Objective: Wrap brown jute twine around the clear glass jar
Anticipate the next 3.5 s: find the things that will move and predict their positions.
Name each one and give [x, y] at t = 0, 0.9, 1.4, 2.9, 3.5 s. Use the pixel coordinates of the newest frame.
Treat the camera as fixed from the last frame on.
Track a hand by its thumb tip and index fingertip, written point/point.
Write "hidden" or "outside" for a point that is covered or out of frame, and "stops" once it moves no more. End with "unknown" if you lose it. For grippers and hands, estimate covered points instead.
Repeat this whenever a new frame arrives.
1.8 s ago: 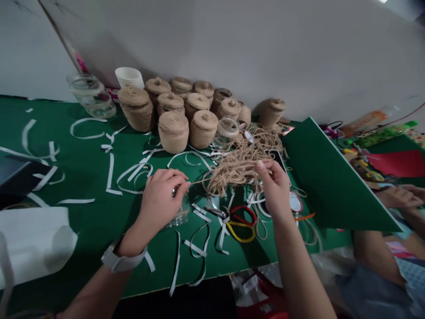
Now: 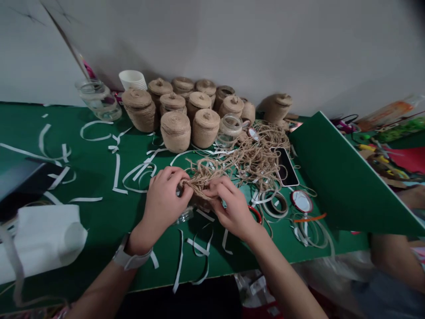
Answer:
tangled brown jute twine: [246, 161] [242, 161] [235, 166] [251, 159] [257, 152]
left hand: [184, 184]/[189, 183] [191, 183]/[194, 178] [194, 188]/[186, 191] [185, 182]/[184, 168] [182, 180]/[185, 177]
right hand: [214, 195]/[205, 198] [209, 194]/[202, 177] [249, 153]/[245, 154] [206, 177]/[204, 174] [321, 69]/[333, 73]

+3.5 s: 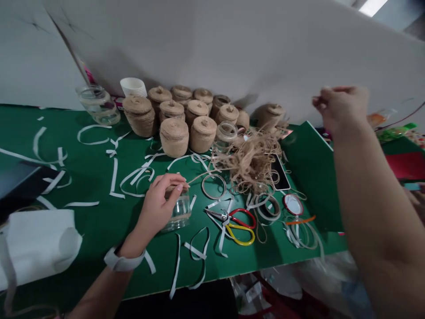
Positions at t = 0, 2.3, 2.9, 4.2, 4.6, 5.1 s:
left hand: [182, 184]/[184, 181] [184, 188]/[184, 184] [179, 191]/[176, 176] [170, 182]/[179, 181] [169, 182]/[177, 183] [179, 161]/[185, 181]
right hand: [307, 86]/[317, 91] [191, 163]/[197, 165] [188, 185]/[193, 197] [197, 183]/[195, 196] [191, 180]/[192, 192] [192, 177]/[192, 191]

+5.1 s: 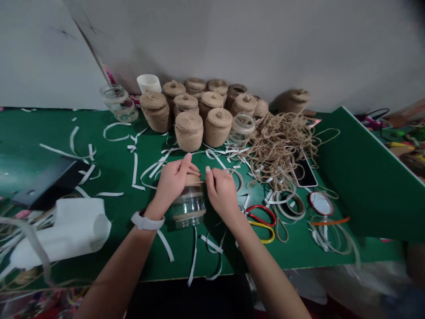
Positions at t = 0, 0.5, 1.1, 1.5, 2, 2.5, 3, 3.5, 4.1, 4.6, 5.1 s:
clear glass jar partly wrapped in twine: [189, 202] [196, 203] [196, 203] [198, 203] [194, 206] [194, 204] [193, 204] [193, 209] [197, 206] [197, 209] [196, 210]
left hand: [193, 154]/[199, 174] [185, 157]/[198, 174] [185, 157]/[199, 173] [185, 157]/[200, 174] [202, 158]/[199, 177] [179, 157]/[192, 175] [180, 158]/[192, 176] [199, 161]/[196, 175] [188, 158]/[200, 177] [186, 163]/[198, 179] [194, 164]/[198, 179]
right hand: [206, 170]/[206, 184] [211, 172]/[213, 184] [215, 178]/[220, 190] [213, 170]/[215, 177] [204, 170]/[207, 176] [213, 179]/[214, 181] [212, 176]/[213, 177] [202, 173]/[205, 176] [215, 175]/[214, 174] [214, 186]/[213, 186] [207, 175]/[208, 176]

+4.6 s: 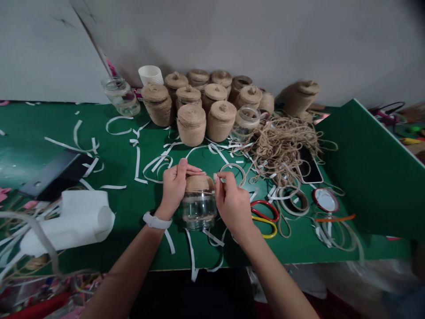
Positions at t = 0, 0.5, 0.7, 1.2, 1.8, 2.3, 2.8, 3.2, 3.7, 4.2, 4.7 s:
clear glass jar partly wrapped in twine: [199, 202] [198, 203] [195, 206] [196, 196] [198, 198] [192, 197] [190, 197] [184, 203] [196, 197] [191, 201] [191, 193]
tangled brown jute twine: [286, 149] [287, 148] [287, 147] [283, 147] [283, 147] [280, 149] [280, 149] [279, 149] [277, 151] [278, 151] [275, 153]
left hand: [188, 155]/[200, 173] [196, 157]/[200, 172] [207, 157]/[203, 176] [181, 151]/[197, 167] [194, 155]/[200, 166] [172, 149]/[194, 170] [180, 154]/[192, 169] [201, 157]/[198, 175] [190, 152]/[201, 167] [203, 155]/[200, 168] [179, 146]/[192, 164]
right hand: [216, 179]/[215, 180] [209, 168]/[210, 170] [203, 172]/[205, 171] [219, 172]/[218, 169] [214, 166]/[216, 163] [216, 168]/[214, 164] [206, 166]/[207, 162] [208, 168]/[206, 160] [213, 169]/[212, 165] [202, 169]/[205, 160] [214, 167]/[213, 163]

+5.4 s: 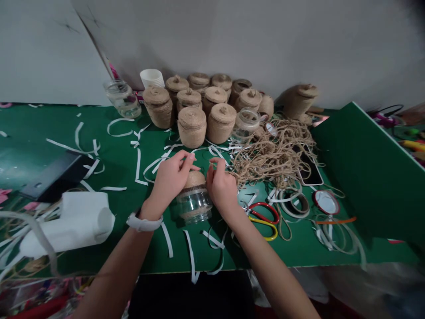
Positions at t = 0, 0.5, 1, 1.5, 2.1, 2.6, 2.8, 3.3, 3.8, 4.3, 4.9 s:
left hand: [198, 154]/[197, 163] [184, 147]/[196, 167] [183, 149]/[195, 168] [201, 155]/[199, 166] [180, 152]/[202, 174] [193, 156]/[203, 175] [206, 161]/[205, 164] [184, 152]/[201, 176] [192, 157]/[204, 178] [187, 148]/[198, 171] [199, 156]/[202, 164]
right hand: [210, 167]/[210, 162] [222, 170]/[220, 163] [217, 173]/[216, 168] [206, 166]/[208, 161] [222, 170]/[219, 163] [213, 168]/[213, 163] [204, 168]/[207, 163] [214, 172]/[212, 166] [211, 169]/[210, 163] stops

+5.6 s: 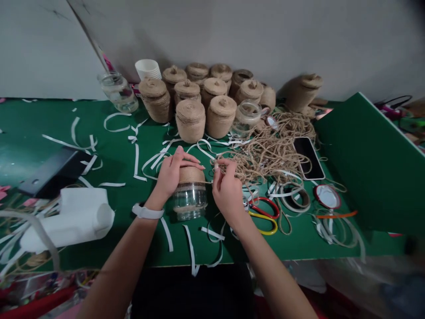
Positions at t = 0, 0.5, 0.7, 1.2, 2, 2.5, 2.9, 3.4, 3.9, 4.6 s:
clear glass jar partly wrapped in twine: [191, 193] [191, 193] [191, 195] [193, 199] [192, 191] [194, 190] [194, 191] [195, 191] [193, 195] [200, 199]
left hand: [183, 143]/[199, 164] [184, 144]/[199, 164] [186, 144]/[200, 165] [205, 154]/[205, 162] [180, 145]/[197, 163] [184, 146]/[199, 163] [186, 146]/[200, 163] [194, 145]/[198, 155] [188, 146]/[207, 173] [208, 160]/[214, 178]
right hand: [216, 169]/[217, 163] [219, 175]/[219, 169] [218, 172]/[219, 166] [207, 164]/[211, 157] [225, 170]/[228, 162] [234, 164]/[238, 158] [234, 167]/[237, 161] [214, 164]/[216, 158] [221, 158]/[222, 151] [231, 170]/[230, 164]

